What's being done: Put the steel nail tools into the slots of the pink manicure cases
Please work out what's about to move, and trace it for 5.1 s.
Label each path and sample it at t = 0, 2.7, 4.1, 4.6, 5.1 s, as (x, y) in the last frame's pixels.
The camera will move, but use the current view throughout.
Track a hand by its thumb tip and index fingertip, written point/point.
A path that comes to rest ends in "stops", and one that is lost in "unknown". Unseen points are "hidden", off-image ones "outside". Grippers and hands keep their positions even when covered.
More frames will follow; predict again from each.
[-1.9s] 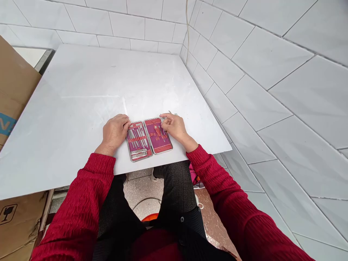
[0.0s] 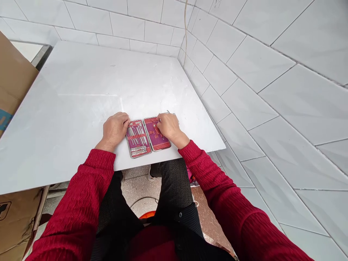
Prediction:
right hand: (161, 123)/(158, 123) (185, 133)/(181, 138) (159, 123)/(159, 120) (158, 123)/(157, 120) (157, 122)/(157, 124)

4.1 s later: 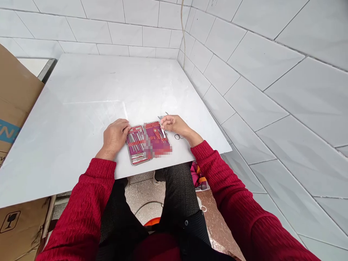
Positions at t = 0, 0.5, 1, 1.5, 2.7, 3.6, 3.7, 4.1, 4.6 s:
steel cuticle nipper: (162, 117) (162, 117) (162, 117) (162, 117) (163, 119) (165, 117) (165, 116) (159, 116) (150, 120)
left hand: (128, 127)/(132, 130) (128, 127)/(132, 129) (128, 127)/(131, 129) (128, 126)/(131, 129) (127, 127)/(131, 130) (148, 132)/(152, 132) (152, 132)/(157, 132) (156, 130)/(157, 135) (157, 131)/(156, 137)
right hand: (159, 128)/(160, 125) (159, 128)/(157, 125) (157, 127)/(158, 128) (176, 112)/(175, 114) (172, 119)/(172, 122) (174, 117)/(172, 118) (175, 116)/(172, 115) (164, 118)/(160, 106) (158, 122)/(153, 113)

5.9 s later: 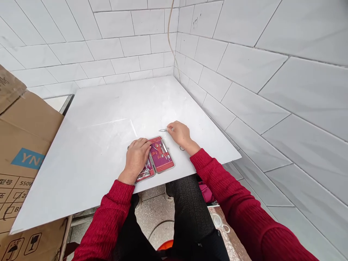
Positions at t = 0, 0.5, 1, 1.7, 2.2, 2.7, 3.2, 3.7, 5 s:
small steel nail clipper: (164, 130) (162, 131) (160, 133) (155, 140) (154, 140) (152, 141) (156, 140) stops
left hand: (150, 146)/(153, 145) (149, 147)/(152, 146) (150, 148)/(154, 147) (150, 149)/(153, 148) (149, 148)/(154, 148) (149, 147)/(154, 146) (147, 145)/(151, 142) (137, 146)/(141, 146) (138, 149)/(143, 148)
right hand: (169, 129)/(167, 129) (165, 129)/(166, 130) (163, 132)/(164, 133) (157, 141)/(158, 141) (156, 140)/(158, 142) (153, 140)/(156, 145) (182, 128)/(183, 130) (184, 134)/(184, 136) (175, 138)/(177, 140)

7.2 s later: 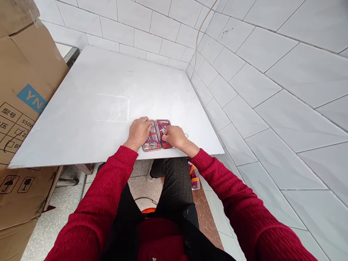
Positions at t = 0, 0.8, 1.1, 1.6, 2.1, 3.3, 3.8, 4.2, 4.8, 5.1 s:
small steel scissors: (186, 136) (181, 134) (180, 135) (182, 136) (176, 143) (169, 137) (168, 136) (168, 136) hidden hidden
left hand: (150, 125)/(152, 128) (151, 124)/(152, 126) (151, 124)/(152, 125) (151, 124)/(153, 126) (151, 124)/(153, 126) (151, 125)/(153, 126) (149, 124)/(152, 123) (142, 144)/(142, 139) (149, 152)/(146, 141) (149, 152)/(145, 142)
right hand: (164, 136)/(165, 138) (186, 138)/(186, 138) (187, 136)/(185, 139) (185, 140)/(186, 142) (181, 148)/(181, 150) (169, 143)/(169, 146) (173, 143)/(171, 147) (172, 145)/(170, 149) (155, 148)/(153, 145) (154, 148)/(154, 146)

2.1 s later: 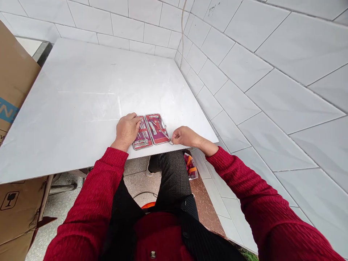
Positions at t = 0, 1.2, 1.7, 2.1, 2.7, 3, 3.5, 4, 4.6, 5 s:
small steel scissors: (168, 138) (160, 133) (160, 132) (160, 132) hidden hidden hidden hidden hidden hidden
large steel nail clipper: (141, 146) (141, 146) (141, 146) (141, 146) (141, 146) (140, 147) (146, 144) (123, 139) (114, 139) (114, 139)
large steel nail clipper: (140, 143) (140, 143) (140, 143) (140, 143) (140, 143) (139, 144) (146, 141) (122, 136) (113, 136) (113, 136)
left hand: (139, 121)/(142, 123) (140, 122)/(143, 123) (137, 121)/(141, 120) (131, 143)/(131, 138) (140, 151)/(135, 140) (140, 151)/(135, 141) (139, 151)/(135, 143) (134, 155)/(131, 144) (133, 153)/(136, 147) (135, 153)/(139, 147)
right hand: (173, 142)/(174, 144) (161, 139)/(161, 142) (164, 138)/(163, 142) (164, 140)/(163, 144) (146, 146)/(143, 143) (145, 147)/(145, 143) (154, 144)/(154, 142) (130, 140)/(133, 136) (144, 127)/(145, 131) (131, 125)/(133, 123)

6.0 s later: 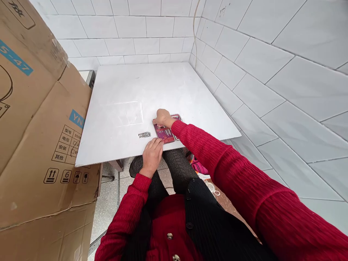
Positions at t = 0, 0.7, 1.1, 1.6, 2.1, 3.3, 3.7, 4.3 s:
thin steel manicure tools: (156, 125) (144, 130) stops
slim steel cuticle pusher: hidden hidden (159, 129) (158, 127) (156, 126) (145, 129) stops
right hand: (155, 123)/(157, 125) (143, 127)/(143, 127) (159, 127)/(158, 128) (160, 129)/(157, 127) (155, 126)/(155, 126) (163, 125)/(162, 123) (161, 126)/(161, 124) (156, 121)/(159, 121)

